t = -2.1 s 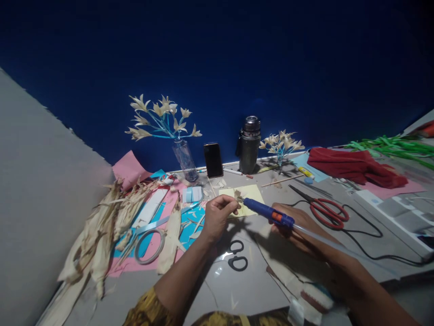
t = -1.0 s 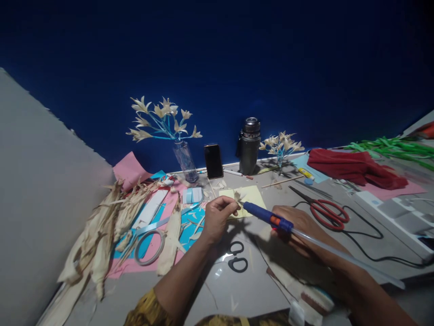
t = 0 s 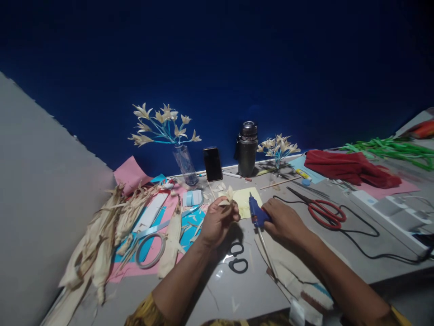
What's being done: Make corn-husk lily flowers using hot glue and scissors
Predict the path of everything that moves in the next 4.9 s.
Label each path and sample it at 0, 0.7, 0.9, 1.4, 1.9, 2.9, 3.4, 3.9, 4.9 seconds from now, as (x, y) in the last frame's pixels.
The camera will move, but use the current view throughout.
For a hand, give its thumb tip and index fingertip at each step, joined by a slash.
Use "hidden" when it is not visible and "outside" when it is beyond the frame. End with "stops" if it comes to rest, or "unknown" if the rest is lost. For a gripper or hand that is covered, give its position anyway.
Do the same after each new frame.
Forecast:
blue hot glue gun: (257, 213) (253, 210) (252, 209) (247, 206) stops
corn-husk lily flower: (228, 198) (236, 209) (238, 213) (241, 217) (242, 216) (242, 221) (244, 226) (247, 226) (239, 211)
left hand: (234, 205)/(230, 206) (239, 215)/(236, 219) (242, 219)/(238, 224) (239, 223)/(237, 229) (239, 218)/(239, 222) (239, 226)/(237, 230) (241, 230)/(240, 234) (245, 232)/(244, 236) (237, 218)/(231, 217)
right hand: (267, 220)/(266, 216) (240, 217)/(239, 211) (238, 220)/(240, 215) (238, 224)/(239, 218) (243, 220)/(243, 220) (241, 231)/(238, 225) (242, 223)/(240, 226) (243, 219)/(243, 222) (240, 209)/(242, 209)

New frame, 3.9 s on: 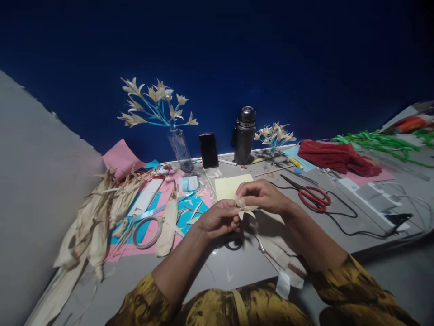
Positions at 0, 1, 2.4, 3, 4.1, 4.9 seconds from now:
corn-husk lily flower: (243, 207) (236, 194) (234, 200) (233, 198) (236, 202) (236, 203)
left hand: (242, 212)/(240, 217) (234, 200)/(228, 200) (235, 207)/(231, 196) (234, 203)/(228, 199) (239, 208)/(232, 199) (240, 204)/(235, 204)
right hand: (240, 201)/(240, 204) (237, 192)/(238, 192) (234, 198)/(233, 196) (234, 201)/(234, 202) (239, 198)/(239, 202) (239, 200)/(239, 206)

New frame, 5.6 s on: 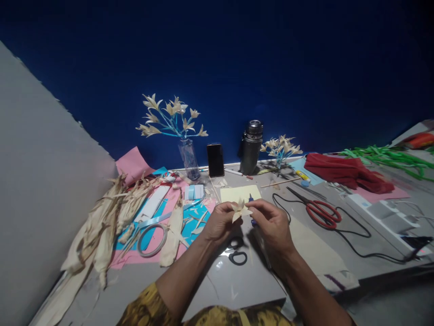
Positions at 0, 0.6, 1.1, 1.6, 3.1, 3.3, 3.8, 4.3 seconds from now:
corn-husk lily flower: (241, 211) (244, 211) (240, 207) (243, 209) (238, 207) (237, 206) (247, 219) (251, 223)
left hand: (245, 215)/(237, 213) (245, 218)/(238, 214) (243, 214)/(237, 210) (244, 218)/(239, 215) (241, 213)/(236, 211) (242, 212)/(236, 210) (247, 221)/(245, 219) (249, 226)/(247, 223)
right hand: (250, 209)/(247, 209) (250, 207)/(252, 212) (252, 206)/(254, 212) (252, 200)/(249, 207) (249, 194)/(249, 201) (253, 193)/(254, 200) (251, 211)/(250, 215) (248, 211)/(251, 216)

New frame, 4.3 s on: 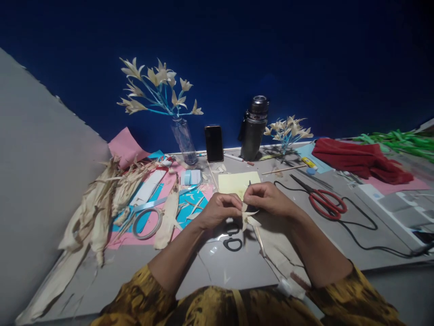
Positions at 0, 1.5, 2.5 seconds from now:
blue hot glue gun: hidden (284, 179) (255, 190)
corn-husk lily flower: (246, 213) (226, 188) (229, 195)
left hand: (244, 215)/(243, 212) (225, 194)/(221, 191) (225, 195)/(224, 195)
right hand: (244, 200)/(247, 205) (285, 190)/(280, 184) (262, 197)/(259, 201)

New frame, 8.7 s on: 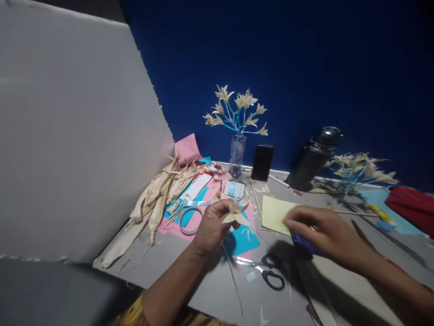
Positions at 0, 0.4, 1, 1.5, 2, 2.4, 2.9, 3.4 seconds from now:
corn-husk lily flower: (236, 216) (233, 210) (253, 215) (259, 214) (255, 210) (249, 209) (256, 214) (267, 224)
left hand: (242, 217)/(235, 219) (239, 215)/(233, 214) (250, 216)/(246, 218) (257, 216)/(252, 218) (254, 208)/(249, 212) (253, 210)/(248, 212) (256, 215)/(250, 216) (262, 226)/(259, 226)
right hand: (274, 217)/(274, 221) (244, 212)/(238, 209) (250, 217)/(251, 217) (265, 216)/(260, 213) (268, 215)/(263, 212) (264, 211)/(260, 210) (263, 212)/(259, 214) (266, 215)/(268, 221)

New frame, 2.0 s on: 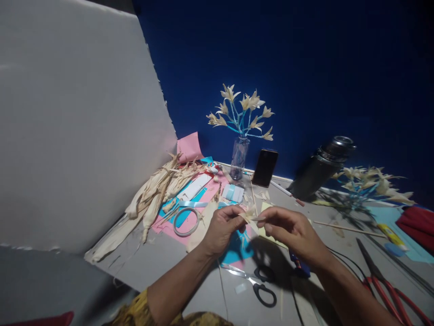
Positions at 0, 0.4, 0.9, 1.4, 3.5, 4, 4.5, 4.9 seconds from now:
corn-husk lily flower: (250, 219) (244, 217) (250, 224) (262, 235) (224, 211) (221, 213) (216, 213) (242, 219)
left hand: (248, 217)/(243, 221) (247, 220)/(242, 220) (250, 225)/(244, 224) (256, 237)/(252, 236) (219, 218)/(215, 220) (217, 216)/(215, 219) (216, 220)/(214, 222) (241, 227)/(237, 226)
right hand: (263, 227)/(258, 223) (259, 221)/(255, 220) (258, 222)/(254, 223) (261, 226)/(263, 232) unknown

